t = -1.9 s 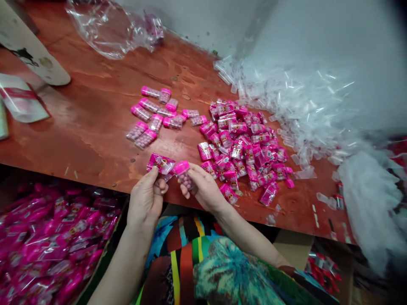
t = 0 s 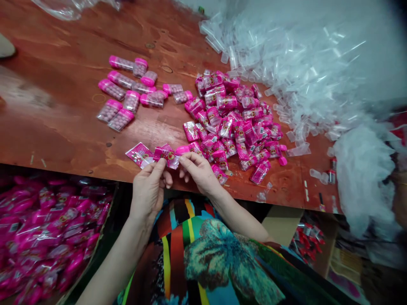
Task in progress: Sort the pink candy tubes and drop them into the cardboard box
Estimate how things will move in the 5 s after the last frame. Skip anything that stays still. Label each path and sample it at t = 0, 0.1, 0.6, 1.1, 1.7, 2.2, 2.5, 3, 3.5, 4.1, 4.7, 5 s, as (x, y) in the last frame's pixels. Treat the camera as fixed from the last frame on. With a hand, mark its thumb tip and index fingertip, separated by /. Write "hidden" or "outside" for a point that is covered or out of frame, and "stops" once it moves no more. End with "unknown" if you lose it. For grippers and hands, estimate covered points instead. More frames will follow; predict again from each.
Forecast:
pink-capped candy tube: (185, 158) (185, 158) (186, 160) (189, 163) (188, 165) (185, 168) (184, 169) (187, 170) (193, 160) (195, 163) (197, 163) (200, 161)
pink printed label sleeve: (167, 156) (166, 157) (171, 162) (167, 160) (168, 161) (170, 158) (170, 157) (171, 159) (170, 160) (177, 164) stops
left hand: (170, 158)/(166, 170) (172, 158)/(170, 170) (176, 160)/(172, 175) (169, 156)/(168, 170) (172, 157)/(175, 166) (180, 162)/(181, 162) (178, 162)/(182, 162) (172, 158)/(166, 168) (172, 161)/(168, 171) (177, 167)/(171, 173) stops
right hand: (177, 156)/(178, 164) (177, 158)/(179, 167) (179, 156)/(180, 166) (186, 166)/(188, 151) (184, 169)/(185, 155) (179, 174)/(178, 157) (180, 174)/(176, 159) (180, 177)/(178, 164) (183, 172)/(175, 165) (184, 169)/(184, 165) (190, 166)/(184, 166) (190, 165)/(186, 163)

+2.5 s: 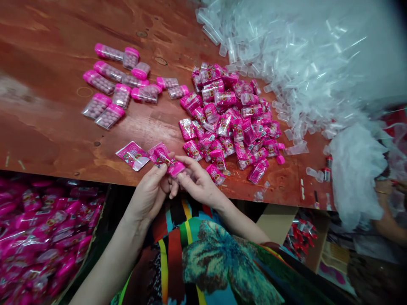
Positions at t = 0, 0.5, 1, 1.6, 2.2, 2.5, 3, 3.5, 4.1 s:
pink-capped candy tube: (179, 172) (182, 173) (188, 161) (192, 163) (192, 163) (196, 161) (185, 171) (196, 163) (189, 171)
pink printed label sleeve: (165, 158) (166, 160) (165, 161) (172, 165) (174, 164) (175, 165) (165, 162) (173, 169) (165, 165)
left hand: (173, 164)/(178, 163) (167, 159)/(161, 169) (167, 162)/(163, 172) (172, 169)/(166, 175) (174, 169)/(168, 176) (173, 170)/(166, 176) (164, 163)/(160, 172) (171, 167)/(163, 176) (165, 165)/(158, 173)
right hand: (175, 176)/(171, 160) (176, 179)/(173, 164) (179, 174)/(171, 167) (180, 171)/(180, 166) (186, 167)/(181, 166) (187, 166)/(183, 164) (186, 174)/(187, 155) (197, 161)/(194, 149) (188, 171)/(186, 158)

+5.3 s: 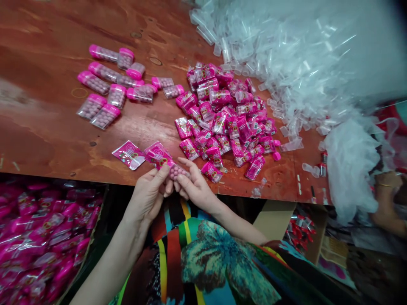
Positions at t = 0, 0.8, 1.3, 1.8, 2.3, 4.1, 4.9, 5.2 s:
pink-capped candy tube: (175, 171) (222, 131) hidden hidden hidden hidden hidden hidden
pink printed label sleeve: (160, 158) (222, 131) hidden hidden hidden hidden hidden hidden
pink-capped candy tube: (174, 91) (174, 91) (174, 91) (174, 91) (174, 91) hidden (190, 151) (193, 154)
pink printed label sleeve: (153, 152) (153, 152) (157, 149) (151, 146) (128, 127) (89, 178) (167, 148) (173, 155)
left hand: (176, 165)/(172, 181) (170, 168)/(170, 172) (159, 166)/(158, 172) (164, 153)/(159, 170) (151, 132)/(145, 152) (111, 164)/(134, 176) (170, 155)/(165, 163) (178, 159)/(169, 167)
right hand: (176, 176)/(175, 161) (229, 141)/(214, 133) (166, 154)/(164, 155) (163, 153)/(163, 147) (149, 144)/(140, 141) unknown

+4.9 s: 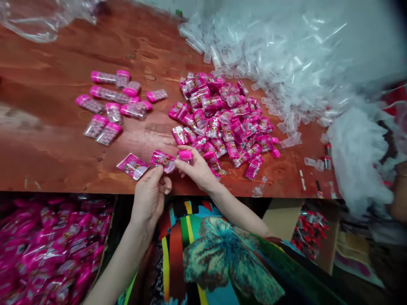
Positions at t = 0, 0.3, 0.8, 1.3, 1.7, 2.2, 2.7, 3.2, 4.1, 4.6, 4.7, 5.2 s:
pink-capped candy tube: (186, 158) (190, 161) (182, 172) (194, 166) (188, 168) (184, 179) (180, 175) (179, 175) (176, 173) (174, 172) (173, 170) (218, 131)
pink printed label sleeve: (163, 160) (168, 166) (167, 168) (169, 169) (167, 166) (158, 165) (161, 166) (165, 165) (164, 165) (170, 169) (171, 169) (219, 132)
left hand: (168, 164)/(164, 172) (175, 168)/(168, 175) (173, 168)/(170, 178) (171, 167)/(170, 176) (167, 165)/(162, 176) (157, 165)/(155, 172) (164, 165)/(162, 178) (179, 171)/(175, 178) (176, 171)/(176, 182) (176, 170)/(177, 180) (177, 170)/(176, 182) (179, 172)/(185, 169)
right hand: (172, 162)/(177, 150) (175, 164)/(178, 152) (177, 173)/(167, 162) (183, 166)/(186, 156) (176, 169)/(184, 161) (184, 161)/(172, 170) (178, 168)/(179, 160) (172, 180)/(173, 161) unknown

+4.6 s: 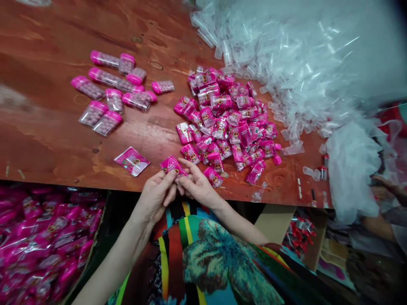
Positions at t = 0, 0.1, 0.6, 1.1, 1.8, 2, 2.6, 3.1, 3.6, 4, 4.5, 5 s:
pink-capped candy tube: (177, 171) (176, 169) (228, 133) hidden hidden hidden hidden hidden hidden hidden hidden hidden
pink printed label sleeve: (172, 167) (174, 167) (228, 133) hidden hidden hidden hidden hidden hidden hidden hidden hidden
pink-capped candy tube: (136, 102) (136, 102) (136, 102) (130, 100) (171, 137) (170, 156) (177, 154) (181, 163) (192, 166) (182, 172) (181, 176) (176, 174)
pink printed label sleeve: (132, 161) (132, 161) (132, 161) (132, 161) (132, 159) (134, 161) (160, 166) (163, 171) (165, 165) (166, 162) (166, 165) (159, 164)
left hand: (180, 168)/(179, 179) (180, 169)/(178, 181) (183, 171)/(188, 168) (167, 172)/(173, 171) (145, 168)/(145, 162) (147, 171)/(148, 170) (164, 171)/(157, 181) (173, 169)/(166, 183) (169, 164)/(164, 175) (173, 163)/(171, 177) (184, 168)/(179, 183) (178, 165)/(172, 181)
right hand: (176, 176)/(175, 159) (175, 174)/(174, 159) (220, 150)/(236, 130) (123, 84)/(138, 94) (166, 147)/(164, 133) (160, 166)/(164, 152) (164, 165)/(171, 152) (166, 171)/(176, 162) (188, 160)/(186, 160) (180, 171)/(178, 163) (178, 173)/(173, 161) (179, 180)/(174, 160)

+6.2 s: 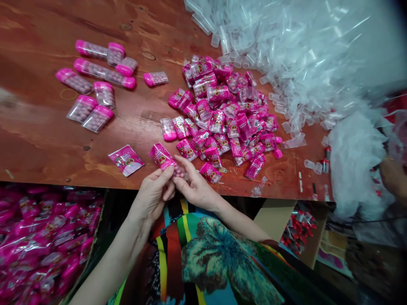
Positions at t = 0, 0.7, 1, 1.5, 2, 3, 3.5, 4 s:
pink-capped candy tube: (173, 169) (174, 168) (173, 167) (222, 135) hidden hidden hidden hidden
pink printed label sleeve: (161, 156) (169, 162) (169, 165) (222, 135) hidden hidden hidden hidden
pink-capped candy tube: (127, 66) (127, 66) (127, 66) (127, 66) (127, 66) (139, 127) (175, 152) (179, 162)
pink printed label sleeve: (127, 160) (127, 160) (127, 160) (127, 160) (120, 161) (124, 161) (161, 169) (163, 174)
left hand: (178, 166)/(177, 177) (179, 172)/(180, 185) (178, 169)/(176, 185) (170, 173)/(177, 172) (130, 176)/(136, 155) (135, 174)/(137, 165) (165, 177)/(161, 175) (168, 171)/(164, 183)
right hand: (170, 180)/(171, 157) (174, 173)/(172, 158) (172, 176)/(170, 160) (213, 147)/(228, 125) (137, 91)/(128, 87) (126, 119)/(132, 126) (156, 163)/(165, 150) (162, 174)/(171, 160)

